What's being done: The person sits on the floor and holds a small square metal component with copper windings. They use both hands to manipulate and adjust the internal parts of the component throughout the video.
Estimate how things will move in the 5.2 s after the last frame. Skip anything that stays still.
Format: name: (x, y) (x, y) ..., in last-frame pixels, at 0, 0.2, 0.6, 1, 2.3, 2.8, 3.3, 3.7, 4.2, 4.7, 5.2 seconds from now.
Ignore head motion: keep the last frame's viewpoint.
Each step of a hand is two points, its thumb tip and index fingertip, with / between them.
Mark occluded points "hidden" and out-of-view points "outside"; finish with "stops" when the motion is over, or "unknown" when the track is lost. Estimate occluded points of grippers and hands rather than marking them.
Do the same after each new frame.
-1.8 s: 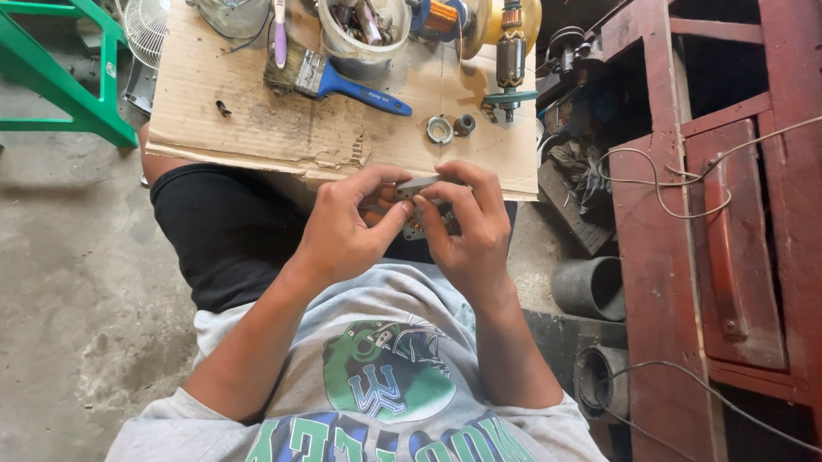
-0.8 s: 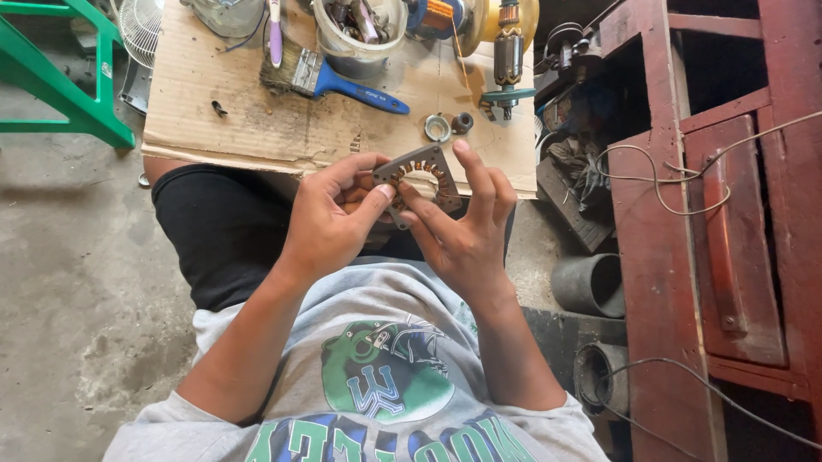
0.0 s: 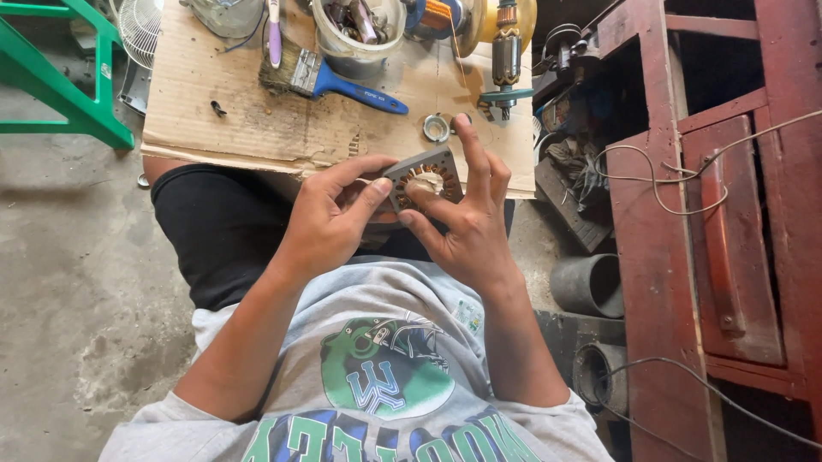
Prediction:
square metal stator with copper windings: (423, 184) (426, 187) (419, 186) (417, 190) (422, 207) (415, 209) (413, 208) (413, 208) (411, 231) (408, 233) (413, 209)
left hand: (384, 183)/(400, 161) (388, 183)/(403, 165) (387, 181)/(398, 161) (389, 183)/(399, 163) (391, 193)/(400, 176) (398, 212)/(407, 179) (394, 208)/(401, 182) (394, 211)/(404, 185) (381, 228)/(400, 202) (377, 231)/(401, 207) (391, 221)/(410, 185)
right hand: (395, 214)/(403, 193) (402, 216)/(409, 195) (414, 199)/(414, 197) (412, 201)/(408, 204) (414, 194)/(418, 201) (420, 201)/(422, 209) (410, 206)/(413, 211) (410, 206)/(413, 211) (408, 219)/(411, 221) (405, 221)/(406, 220) (410, 202)/(416, 205)

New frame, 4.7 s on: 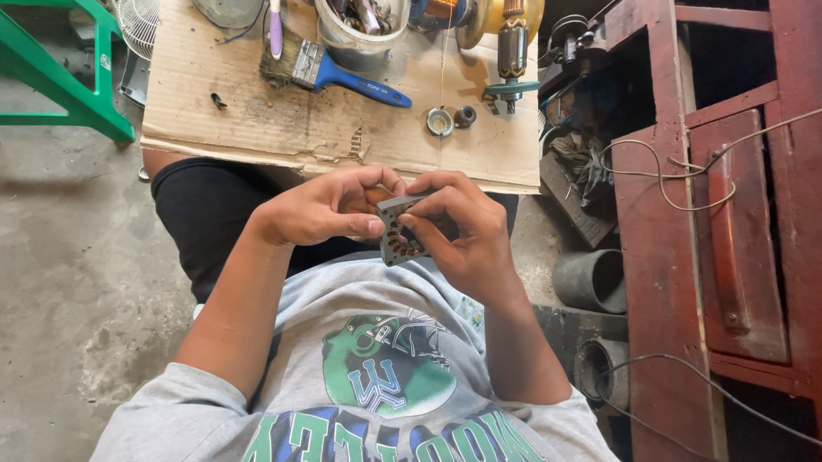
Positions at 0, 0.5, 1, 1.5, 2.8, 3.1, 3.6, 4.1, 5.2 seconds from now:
square metal stator with copper windings: (411, 228) (417, 205) (414, 202) (418, 209) (420, 193) (426, 199) (427, 201) (422, 194) (419, 181)
left hand: (380, 227)/(404, 202) (394, 216)/(413, 180) (398, 208)/(408, 184) (395, 218)/(411, 179) (390, 201)/(404, 170) (389, 202)/(406, 166) (394, 203)/(408, 173) (387, 196)/(402, 164) (387, 185)/(395, 155)
right hand: (408, 217)/(409, 216) (414, 198)/(419, 200) (409, 202)/(413, 204) (415, 202)/(418, 202) (385, 229)/(405, 207) (376, 239)/(409, 211) (406, 220)/(412, 200) (421, 201)/(427, 204) (409, 198)/(405, 197)

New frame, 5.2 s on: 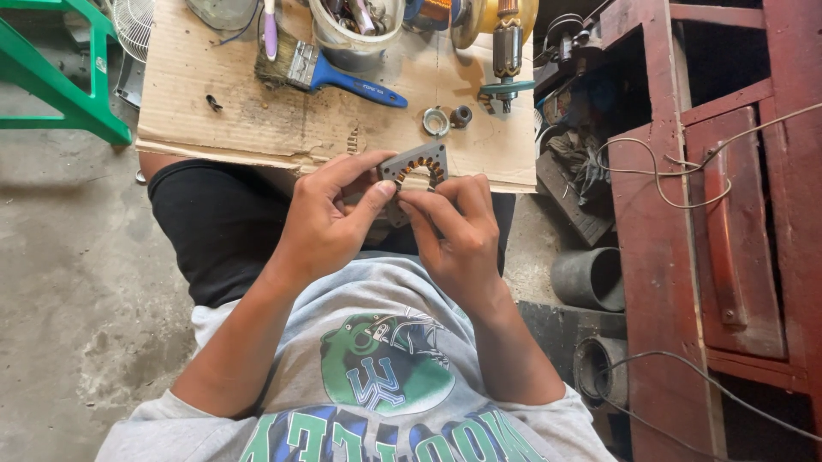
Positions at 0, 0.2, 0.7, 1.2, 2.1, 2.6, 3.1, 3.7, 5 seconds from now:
square metal stator with copper windings: (416, 181) (419, 189) (425, 201) (430, 213) (414, 203) (421, 201) (426, 201) (421, 192) (441, 195)
left hand: (384, 186)/(392, 155) (386, 188)/(396, 158) (398, 201)/(409, 168) (404, 208)/(416, 176) (384, 201)/(394, 168) (388, 202)/(398, 166) (394, 206)/(408, 166) (390, 195)/(399, 155) (380, 214)/(396, 158)
right hand: (406, 198)/(402, 197) (415, 200)/(411, 196) (415, 198)/(412, 195) (429, 190)/(428, 193) (412, 211)/(409, 204) (398, 220)/(404, 203) (397, 221)/(406, 208) (420, 200)/(420, 198) (463, 186)/(456, 186)

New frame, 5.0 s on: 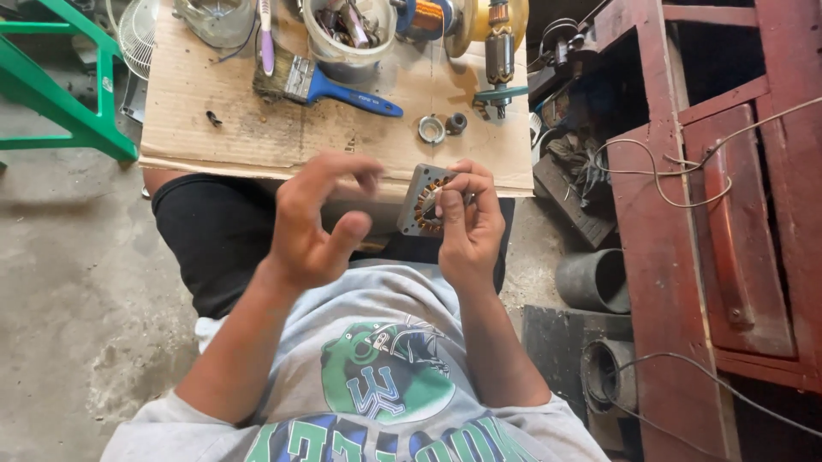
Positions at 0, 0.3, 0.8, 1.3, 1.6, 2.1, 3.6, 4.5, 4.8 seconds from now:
square metal stator with copper windings: (433, 201) (429, 202) (432, 203) (429, 202) (428, 206) (421, 210) (392, 141) (392, 138) (391, 134)
left hand: (370, 223)/(386, 167) (352, 163)/(335, 140) (359, 175)/(355, 222) (362, 282)/(371, 261) (395, 213)/(382, 200) (403, 215)/(416, 176) (369, 138)/(380, 111) (365, 129)/(375, 100) (361, 128)/(372, 105)
right hand: (454, 192)/(448, 192) (452, 191)/(444, 193) (450, 192)/(443, 194) (451, 192)/(444, 193) (445, 194)/(438, 195) (430, 197)/(427, 194) (386, 135)/(392, 142) (386, 129)/(388, 138) (386, 142)/(385, 143)

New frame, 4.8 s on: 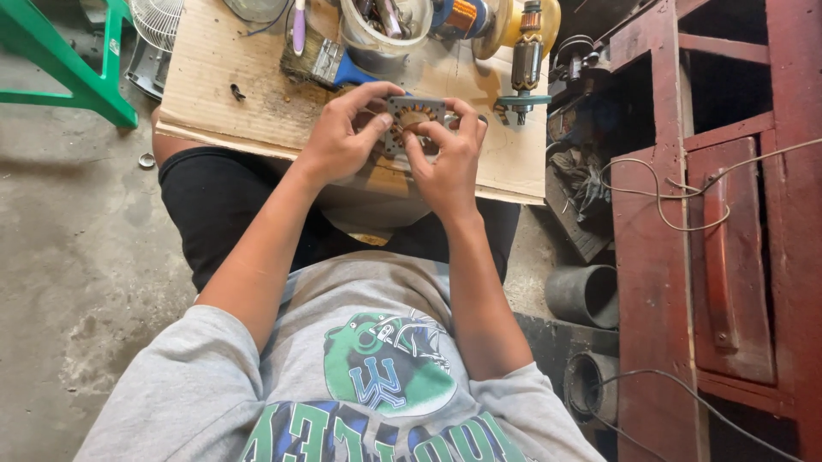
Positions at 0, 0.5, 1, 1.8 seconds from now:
square metal stator with copper windings: (416, 126) (412, 144) (425, 144) (448, 183)
left hand: (388, 117)/(402, 95) (380, 142)/(388, 110) (385, 156)/(391, 117) (412, 183)/(425, 153)
right hand: (410, 134)/(408, 135) (435, 160)/(432, 157) (427, 184)/(431, 163) (445, 173)/(454, 184)

